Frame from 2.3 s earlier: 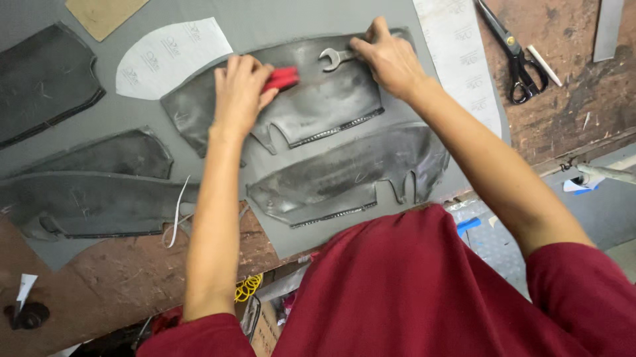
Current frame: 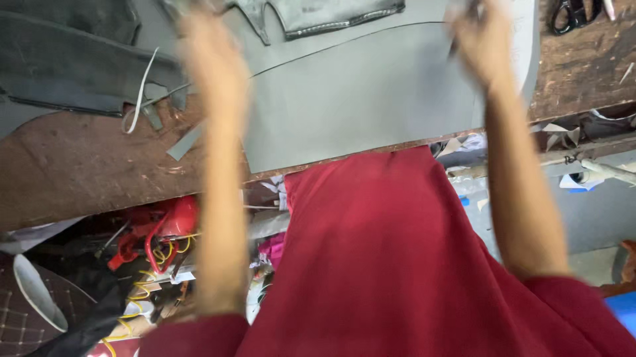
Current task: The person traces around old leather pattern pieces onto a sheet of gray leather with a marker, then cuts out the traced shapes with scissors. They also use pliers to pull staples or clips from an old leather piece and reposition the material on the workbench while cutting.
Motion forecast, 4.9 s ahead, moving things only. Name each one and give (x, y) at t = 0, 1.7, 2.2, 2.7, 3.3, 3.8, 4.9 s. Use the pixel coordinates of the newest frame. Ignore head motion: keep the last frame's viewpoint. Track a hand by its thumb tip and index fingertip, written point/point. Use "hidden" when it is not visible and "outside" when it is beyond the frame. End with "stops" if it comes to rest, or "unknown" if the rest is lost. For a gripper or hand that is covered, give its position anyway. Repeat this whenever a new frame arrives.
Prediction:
white marker: (608, 8) hidden (478, 114) (463, 127) (465, 131) (480, 126) (479, 120)
curved light gray leather panel: (348, 94) (373, 92) (366, 88) (365, 96) (360, 102) (358, 96) (358, 108)
left hand: (231, 32)/outside (431, 121)/(437, 73) (431, 126)/(447, 68) (432, 133)/(452, 67) (429, 131)/(450, 67) (430, 132)/(449, 66) (430, 143)/(449, 77)

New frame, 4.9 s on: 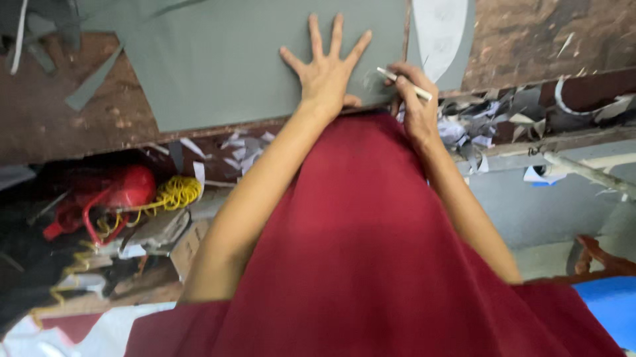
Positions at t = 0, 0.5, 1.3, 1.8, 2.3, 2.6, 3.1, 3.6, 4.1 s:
white marker: (404, 84) (397, 74) (419, 62) (439, 35) (456, 85) (492, 58) outside outside outside
curved light gray leather panel: (268, 58) (270, 61) (275, 60) (281, 50) (278, 55) (250, 70) outside hidden hidden
left hand: (356, 107)/(370, 32) (361, 108)/(375, 29) (365, 110)/(377, 23) (366, 110)/(373, 28) (301, 85)/(230, 52) (245, 89)/(230, 73) outside outside (462, 141)/(459, 133)
right hand: (397, 78)/(388, 70) (386, 66)/(384, 61) (408, 53)/(405, 48) (420, 22)/(413, 21) (494, 58)/(468, 59) (480, 36)/(456, 36) outside unknown

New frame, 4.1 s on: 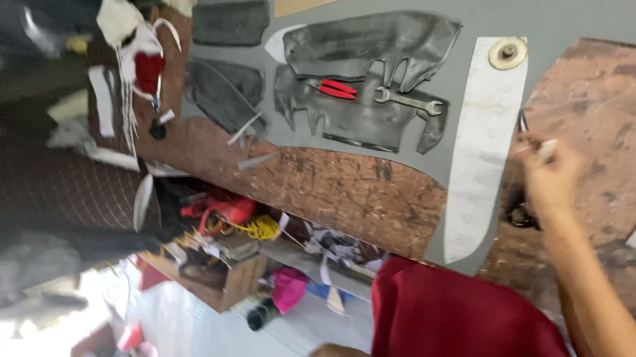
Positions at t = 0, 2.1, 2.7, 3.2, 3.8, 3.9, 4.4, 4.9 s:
white marker: (546, 151) (247, 137) (245, 121) (264, 157) (258, 119) (251, 122) (252, 166) (269, 194)
old dark notched leather piece: (373, 45) (230, 159) (231, 83) hidden hidden hidden hidden hidden
old dark leather piece with white strand: (224, 102) (224, 102) (224, 102) (224, 102) (243, 101) (238, 100) (236, 155) (218, 160)
left hand: (408, 324)/(415, 318) (216, 147)/(216, 136) (183, 64)/(195, 61) (165, 36)/(158, 25) (189, 81)/(176, 69) (184, 82)/(180, 71) (203, 143)/(197, 118) (179, 132)/(187, 124)
right hand: (527, 148)/(521, 143) (238, 150)/(240, 128) (239, 116)/(243, 108) (261, 152)/(266, 149) (251, 124)/(257, 112) (245, 123)/(252, 118) (247, 169)/(251, 164) (257, 170)/(255, 152)

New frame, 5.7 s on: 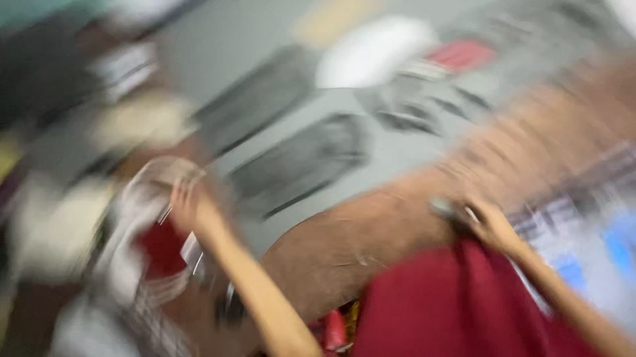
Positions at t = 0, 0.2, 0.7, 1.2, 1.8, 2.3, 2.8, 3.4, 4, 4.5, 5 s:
steel wrench: (534, 14) (534, 14) (534, 14) (534, 14) (534, 14) (534, 14) (534, 14) (534, 14) hidden hidden outside
white marker: (531, 241) (549, 246) (579, 296) outside outside hidden hidden outside outside outside outside
small gray leather scrap strip: (445, 209) (534, 228) (569, 281) hidden hidden hidden hidden hidden hidden hidden hidden
left hand: (199, 182)/(191, 171) (307, 216)/(302, 214) (376, 193)/(372, 180) outside outside outside outside outside outside outside outside
right hand: (458, 214)/(454, 206) (540, 242)/(541, 235) (582, 281)/(576, 280) outside outside unknown

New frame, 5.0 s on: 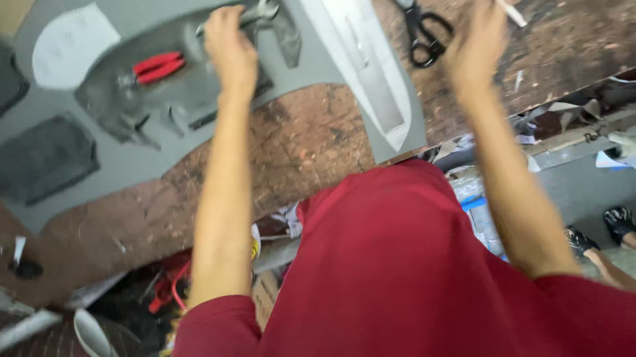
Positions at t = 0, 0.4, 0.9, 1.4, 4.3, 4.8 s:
white marker: (511, 12) (506, 7) (500, 1) stops
black-handled scissors: (417, 22) (417, 22) (417, 22) (417, 22) (439, 61) (451, 189)
left hand: (241, 20)/outside (228, 35)/(234, 17) (298, 63)/(293, 50) (346, 109)/(335, 85) (376, 135)/(355, 121) (385, 147)/(385, 150)
right hand: (453, 40)/outside (440, 103)/(450, 86) (430, 136)/(440, 131) (391, 226)/(389, 231) (447, 57)/(440, 53) (482, 211)/(469, 212)

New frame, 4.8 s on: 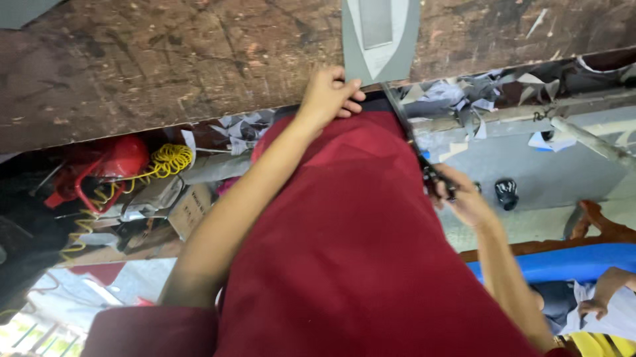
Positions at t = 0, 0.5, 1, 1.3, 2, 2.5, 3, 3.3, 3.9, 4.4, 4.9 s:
black-handled scissors: (417, 151) (396, 134) (394, 126) (390, 120) (380, 102) (376, 88) (366, 62) (364, 57) (352, 20) outside outside
large gray leather sheet: (22, 10) (22, 10) (22, 10) (22, 10) (22, 10) (22, 10) outside outside outside outside outside
left hand: (359, 81)/(358, 86) (358, 83)/(359, 85) (359, 82)/(360, 86) (358, 81)/(357, 86) (355, 81)/(356, 86) (354, 82)/(356, 85) (350, 83)/(352, 86) (347, 82)/(349, 85) (332, 84)/(332, 89) (306, 87)/(307, 80) (285, 89)/(283, 81)
right hand: (439, 180)/(424, 176) (409, 174)/(400, 160) (406, 168)/(398, 153) (402, 159)/(394, 144) (389, 146)/(382, 132) (382, 126)/(375, 115) (373, 109)/(368, 95) (369, 100)/(364, 87) (357, 63)/(351, 53) (348, 38)/(344, 25) (345, 11)/(343, 1)

